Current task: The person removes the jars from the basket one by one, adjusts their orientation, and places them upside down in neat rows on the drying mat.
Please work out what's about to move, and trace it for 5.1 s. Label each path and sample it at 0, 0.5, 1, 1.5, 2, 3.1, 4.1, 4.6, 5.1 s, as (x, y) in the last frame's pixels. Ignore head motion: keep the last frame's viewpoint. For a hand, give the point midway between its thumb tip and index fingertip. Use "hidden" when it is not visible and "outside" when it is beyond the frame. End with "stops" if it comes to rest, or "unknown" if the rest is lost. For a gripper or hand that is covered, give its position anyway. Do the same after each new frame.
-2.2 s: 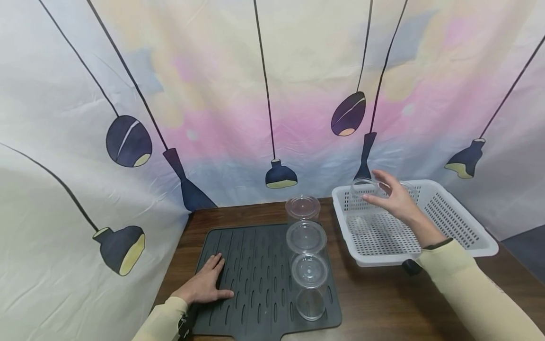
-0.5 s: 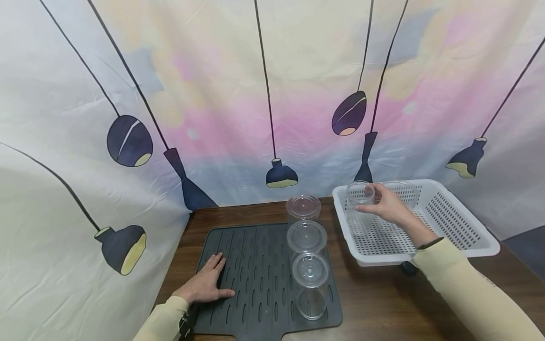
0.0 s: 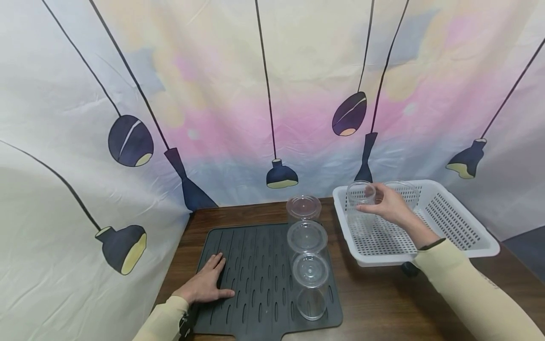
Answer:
tall narrow clear plastic jar: (360, 209) (363, 207) (369, 203) (371, 200) (373, 199) (368, 198) (349, 194) (337, 195) (326, 197)
right hand: (356, 199) (358, 197) (361, 191) (360, 186) (356, 184) (346, 185) (330, 188) (321, 191) (314, 195)

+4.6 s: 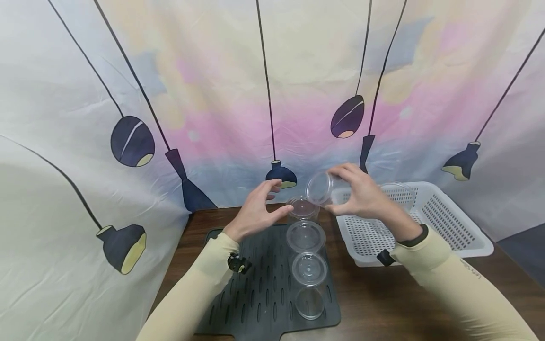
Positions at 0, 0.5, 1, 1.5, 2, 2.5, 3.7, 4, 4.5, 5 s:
tall narrow clear plastic jar: (336, 194) (326, 196) (316, 199) (315, 199) (316, 196) (320, 197) (325, 191) stops
left hand: (282, 194) (290, 193) (300, 196) (298, 197) (294, 194) (291, 194) (288, 190) stops
right hand: (320, 191) (313, 195) (306, 202) (304, 201) (312, 191) (333, 179) (349, 179) stops

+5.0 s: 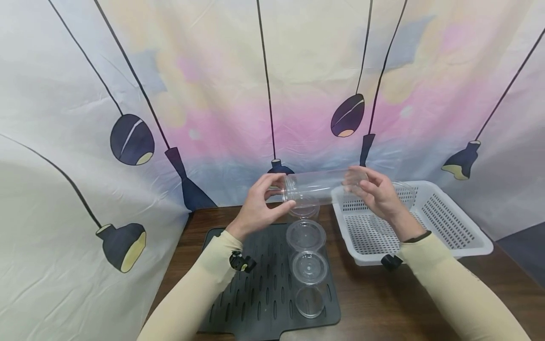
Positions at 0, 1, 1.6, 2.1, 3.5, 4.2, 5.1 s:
tall narrow clear plastic jar: (323, 187) (319, 180) (315, 177) (310, 178) (293, 190) (282, 202) (273, 217)
left hand: (284, 189) (250, 203) (233, 228) (230, 247) (227, 271) (227, 276) (227, 276)
right hand: (348, 175) (345, 166) (338, 162) (334, 161) (303, 169) (279, 184) (262, 200)

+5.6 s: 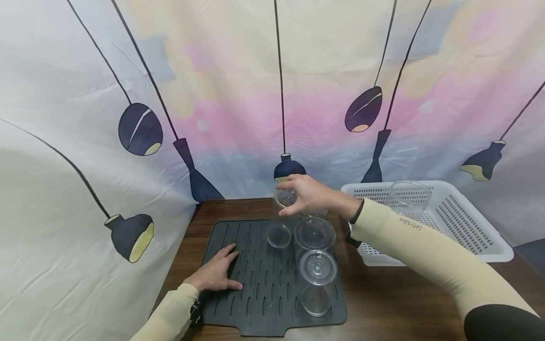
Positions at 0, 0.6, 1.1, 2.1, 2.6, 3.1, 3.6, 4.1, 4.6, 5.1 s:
right hand: (270, 201) (266, 209) (266, 211) (263, 212) (263, 212) (263, 209) (266, 203) (278, 201) (298, 193) (330, 182)

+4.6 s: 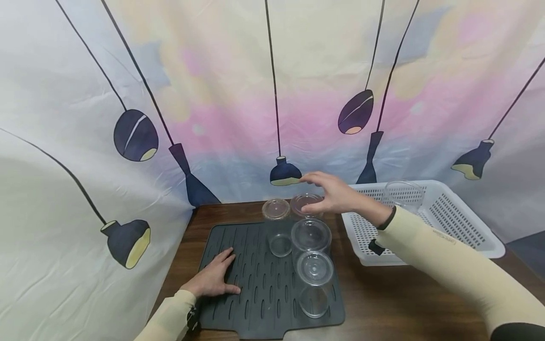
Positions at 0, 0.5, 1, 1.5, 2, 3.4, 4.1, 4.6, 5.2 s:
right hand: (293, 195) (325, 183) (354, 177) (371, 178) (383, 178) (405, 185) (406, 187) (409, 189) (410, 194)

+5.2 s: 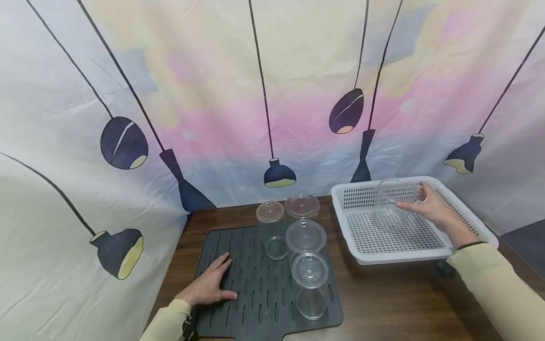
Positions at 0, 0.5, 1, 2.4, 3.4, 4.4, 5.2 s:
wide clear plastic jar: (395, 205) (394, 205) (393, 205) (403, 202) (404, 193) (400, 188) (394, 183)
right hand: (403, 191) (396, 197) (396, 198) (405, 192) (402, 185) (398, 177) (392, 174)

